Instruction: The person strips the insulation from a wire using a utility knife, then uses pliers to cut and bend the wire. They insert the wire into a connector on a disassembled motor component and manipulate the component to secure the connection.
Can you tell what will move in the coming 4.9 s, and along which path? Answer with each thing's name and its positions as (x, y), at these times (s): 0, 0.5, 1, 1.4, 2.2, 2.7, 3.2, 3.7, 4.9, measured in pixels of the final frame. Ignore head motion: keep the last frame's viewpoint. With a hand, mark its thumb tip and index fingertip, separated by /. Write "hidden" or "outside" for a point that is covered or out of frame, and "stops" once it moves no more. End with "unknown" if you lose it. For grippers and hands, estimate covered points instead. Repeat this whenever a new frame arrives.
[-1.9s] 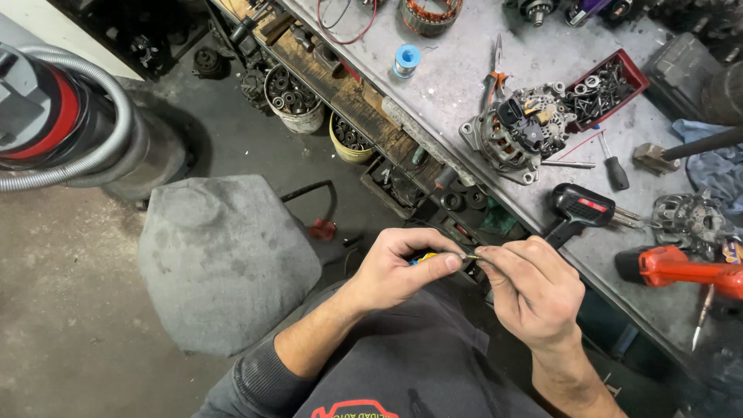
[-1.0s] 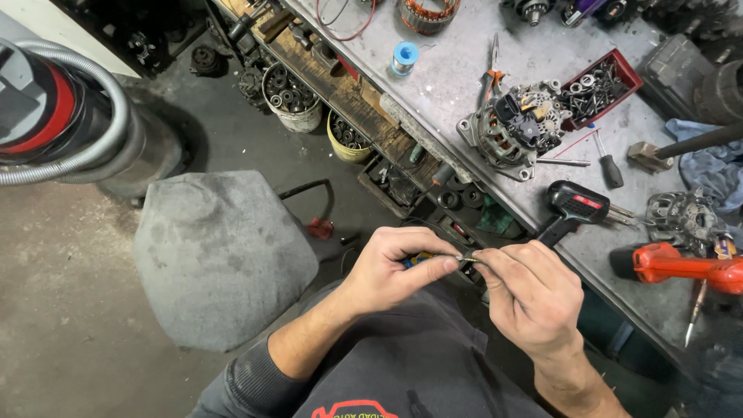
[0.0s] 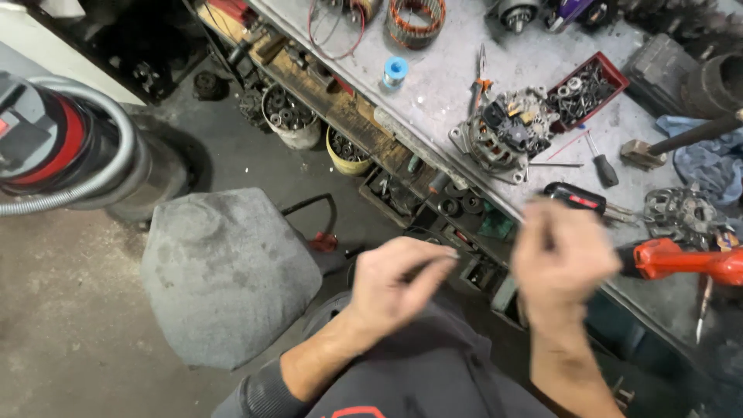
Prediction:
small yellow glue tube with white nozzle: (428, 255) (419, 250) (457, 234) (475, 228) (477, 214) (480, 218) (496, 215) (476, 224) (458, 234)
left hand: (448, 264)/(446, 253) (427, 226)/(433, 231) (456, 244)/(453, 228) (470, 236)/(471, 232) (462, 230)/(463, 238) (465, 233)/(465, 235) (414, 239)/(435, 219) (440, 232)/(429, 206) (433, 229)/(435, 211)
right hand: (538, 205)/(539, 207) (562, 167)/(563, 167) (476, 240)/(468, 222) (478, 234)/(473, 220) (482, 223)/(459, 213) (474, 229)/(457, 218) (492, 219)/(480, 216) (482, 226)/(469, 227) (461, 237)/(458, 235)

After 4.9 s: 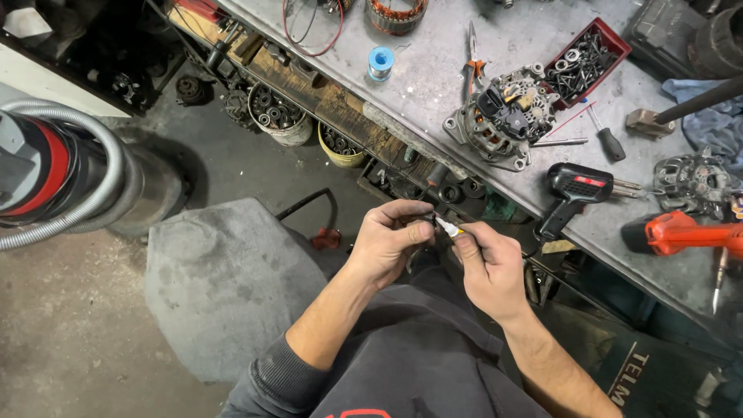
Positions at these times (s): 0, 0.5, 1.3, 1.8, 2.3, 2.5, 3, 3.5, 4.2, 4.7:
small yellow glue tube with white nozzle: (453, 231) (451, 232) (456, 233) (459, 236) (462, 236) (462, 236) (473, 226) (461, 235) (617, 259) hidden
left hand: (426, 228)/(429, 208) (426, 228)/(428, 208) (426, 224)/(431, 207) (429, 223)/(436, 206) (432, 224)/(438, 205) (434, 228)/(440, 207) (404, 226)/(411, 230) (434, 228)/(446, 227) (602, 258)/(613, 249) (688, 260)/(695, 247)
right hand: (456, 235)/(453, 233) (455, 238)/(454, 234) (462, 238)/(459, 249) (465, 241)/(464, 256) (470, 241)/(468, 256) (469, 239)/(466, 256) (473, 231)/(459, 236) (473, 239)/(452, 236) (649, 270)/(635, 255) outside

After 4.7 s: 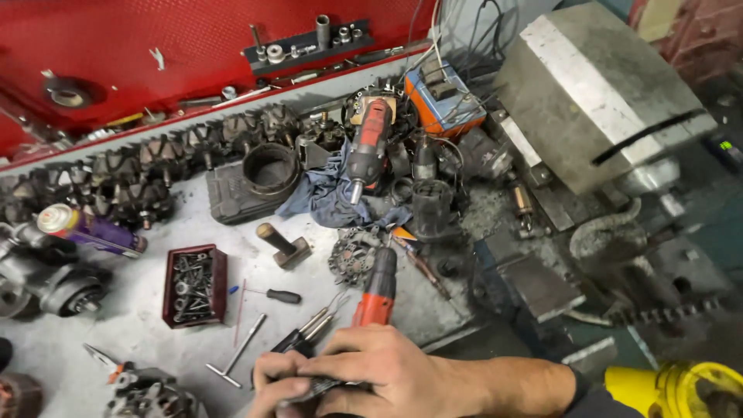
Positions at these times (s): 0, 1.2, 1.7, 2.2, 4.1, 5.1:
left hand: (318, 387)/(302, 383) (264, 306)/(261, 316) (263, 299)/(252, 305) (290, 327)/(281, 337) unknown

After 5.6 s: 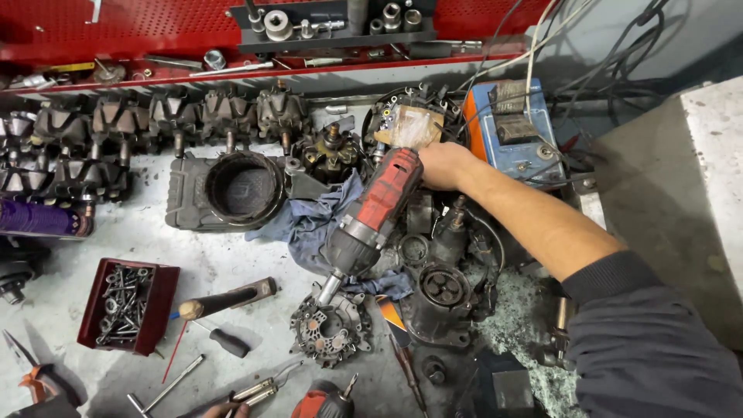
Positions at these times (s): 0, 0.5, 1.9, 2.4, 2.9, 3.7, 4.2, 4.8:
right hand: (424, 176)/(425, 173) (482, 166)/(479, 157) outside outside outside outside outside outside

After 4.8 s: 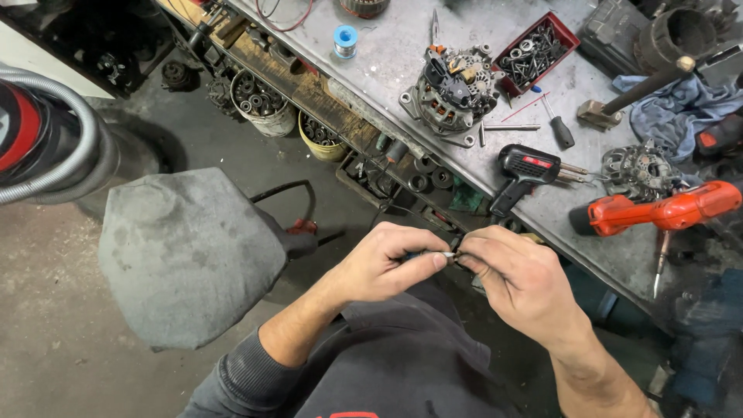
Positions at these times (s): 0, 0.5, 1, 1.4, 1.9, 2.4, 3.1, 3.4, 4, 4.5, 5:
small yellow glue tube with white nozzle: (441, 255) (401, 256) (380, 224) (376, 192) (382, 157) (414, 83) outside outside outside outside (385, 3)
orange-handled needle-nose pliers: (435, 49) (435, 49) (435, 49) (435, 49) (435, 49) (435, 49) (466, 13) (460, 14) (446, 20) (424, 45) (414, 73)
short copper wire piece: (457, 253) hidden hidden hidden (543, 161) stops
left hand: (440, 263)/(447, 254) (405, 261)/(411, 262) (385, 226)/(388, 236) (379, 190)/(382, 198) (384, 159)/(388, 165) (420, 89)/(422, 90) outside outside outside (385, 2)/outside (381, 13)/outside
right hand: (465, 259)/(464, 248) (505, 224)/(508, 214) (562, 152)/(567, 148) (497, 122)/(505, 122) (496, 121)/(505, 122) (434, 53)/(449, 53) (448, 25)/(464, 10) (456, 28)/outside (451, 39)/outside (406, 41)/(431, 43) (387, 74)/(402, 77)

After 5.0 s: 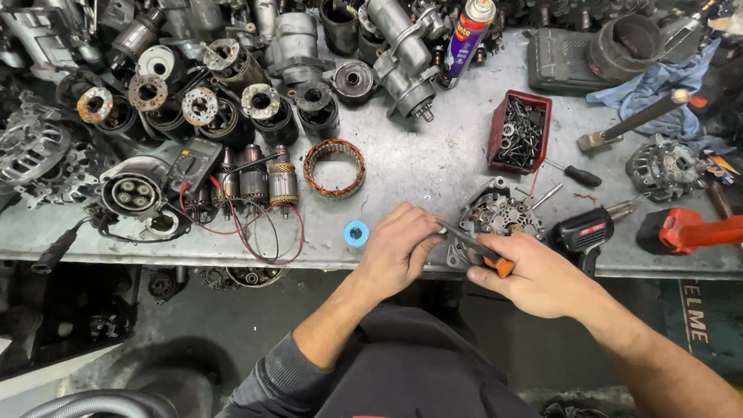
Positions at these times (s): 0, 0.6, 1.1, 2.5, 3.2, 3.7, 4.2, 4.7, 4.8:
small yellow glue tube with white nozzle: (439, 230) (431, 223) (436, 232) (342, 226) (345, 226) (372, 236) (432, 237) (453, 255) (458, 259)
orange-handled needle-nose pliers: (492, 258) (487, 261) (496, 270) (416, 195) (423, 194) (419, 206) stops
left hand: (439, 239)/(440, 229) (439, 231)/(436, 218) (441, 242)/(440, 231) (354, 230)/(355, 224) (355, 226)/(356, 223) (375, 240)/(380, 233) (386, 239)/(398, 217) (414, 252)/(408, 224) (418, 258)/(411, 227)
right hand: (471, 275)/(476, 260) (469, 283)/(472, 284) (473, 289)/(478, 282) (411, 204)/(420, 199) (424, 218)/(431, 190) (387, 250)/(385, 230) (432, 248)/(432, 237) (453, 256)/(446, 252) (456, 258)/(450, 255)

